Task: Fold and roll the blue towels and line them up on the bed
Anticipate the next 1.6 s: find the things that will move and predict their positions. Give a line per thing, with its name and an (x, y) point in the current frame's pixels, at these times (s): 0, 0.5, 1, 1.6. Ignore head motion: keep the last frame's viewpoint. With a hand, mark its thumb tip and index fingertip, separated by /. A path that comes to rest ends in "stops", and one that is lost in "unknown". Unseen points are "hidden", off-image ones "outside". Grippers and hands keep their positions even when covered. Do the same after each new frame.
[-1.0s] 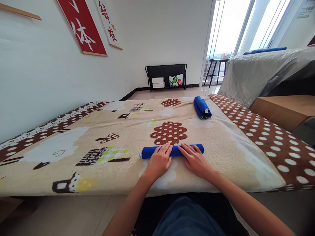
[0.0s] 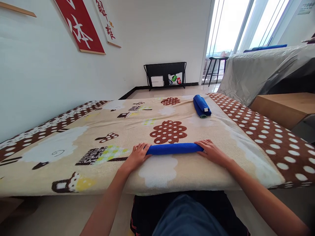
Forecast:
blue towel: (174, 149) (186, 133) (192, 135) (192, 130)
left hand: (151, 153)/(153, 146) (166, 158)/(166, 152) (193, 184)/(189, 172) (189, 170)/(180, 150)
right hand: (197, 151)/(193, 144) (199, 122)/(197, 114) (175, 109)/(183, 101) (177, 110)/(183, 103)

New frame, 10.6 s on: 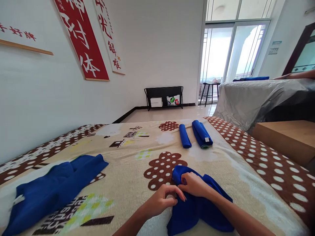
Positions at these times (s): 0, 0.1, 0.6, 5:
blue towel: (197, 203) (197, 205) (194, 212) (183, 211)
left hand: (176, 202)/(184, 201) (175, 193)/(178, 193) (178, 188)/(174, 199) (129, 168)/(125, 168)
right hand: (179, 185)/(185, 187) (181, 186)/(187, 189) (183, 207)/(193, 214) (231, 158)/(235, 156)

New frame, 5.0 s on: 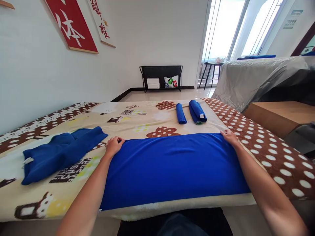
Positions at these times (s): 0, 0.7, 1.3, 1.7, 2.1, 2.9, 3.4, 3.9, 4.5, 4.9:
blue towel: (175, 169) (173, 171) (172, 163) (171, 160) stops
left hand: (127, 138)/(123, 139) (122, 137)/(121, 140) (122, 135)/(120, 138) (142, 134)/(143, 130) (162, 141)/(161, 134) (170, 142)/(168, 135) (120, 143)/(119, 137) (170, 156)/(170, 146) (108, 182)/(105, 169) (94, 192)/(97, 177)
right hand: (221, 131)/(224, 130) (220, 130)/(224, 133) (216, 127)/(218, 130) (199, 128)/(197, 126) (181, 138)/(179, 133) (171, 141)/(171, 135) (215, 136)/(216, 131) (177, 154)/(172, 146) (240, 161)/(236, 152) (250, 171)/(244, 161)

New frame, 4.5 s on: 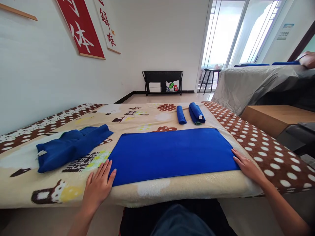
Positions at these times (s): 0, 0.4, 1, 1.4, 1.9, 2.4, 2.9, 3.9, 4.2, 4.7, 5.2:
blue towel: (173, 154) (173, 154) (173, 154) (173, 155) (173, 154) (172, 153) (173, 153) (179, 120) (177, 119) (171, 113) (170, 116)
left hand: (115, 173)/(112, 161) (102, 180)/(104, 168) (100, 180)/(96, 184) (98, 183)/(96, 186) (140, 152)/(144, 142) (176, 137)/(175, 133) (174, 131)/(172, 128) (135, 79)/(128, 78) (126, 71)/(120, 70) (122, 82)/(119, 76) (122, 85)/(119, 82)
right hand: (234, 157)/(231, 150) (244, 166)/(239, 158) (251, 172)/(245, 164) (251, 173)/(246, 165) (211, 164)/(206, 155) (175, 191)/(172, 175) (183, 175)/(178, 172) (228, 89)/(231, 83) (227, 77)/(229, 71) (216, 77)/(217, 74) (209, 81)/(213, 76)

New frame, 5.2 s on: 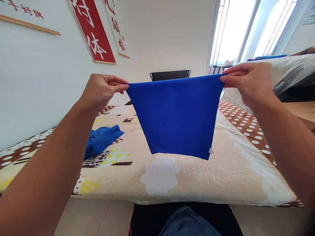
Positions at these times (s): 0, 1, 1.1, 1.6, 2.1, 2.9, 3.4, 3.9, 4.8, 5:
blue towel: (177, 117) (178, 135) (177, 129) (178, 138) (180, 153) (181, 159) stops
left hand: (130, 87)/(128, 84) (138, 95)/(134, 97) (142, 94)/(139, 96) (147, 153)/(147, 154) (146, 180)/(148, 181) (145, 189)/(144, 193) (172, 163)/(177, 152) (174, 171)/(172, 159) (182, 175)/(180, 162) (169, 181)/(167, 166)
right hand: (219, 78)/(223, 73) (216, 90)/(219, 91) (214, 90)/(216, 91) (218, 149)/(219, 149) (224, 177)/(222, 178) (227, 187)/(228, 191) (183, 161)/(177, 153) (194, 170)/(194, 160) (191, 171)/(187, 161) (205, 176)/(204, 164)

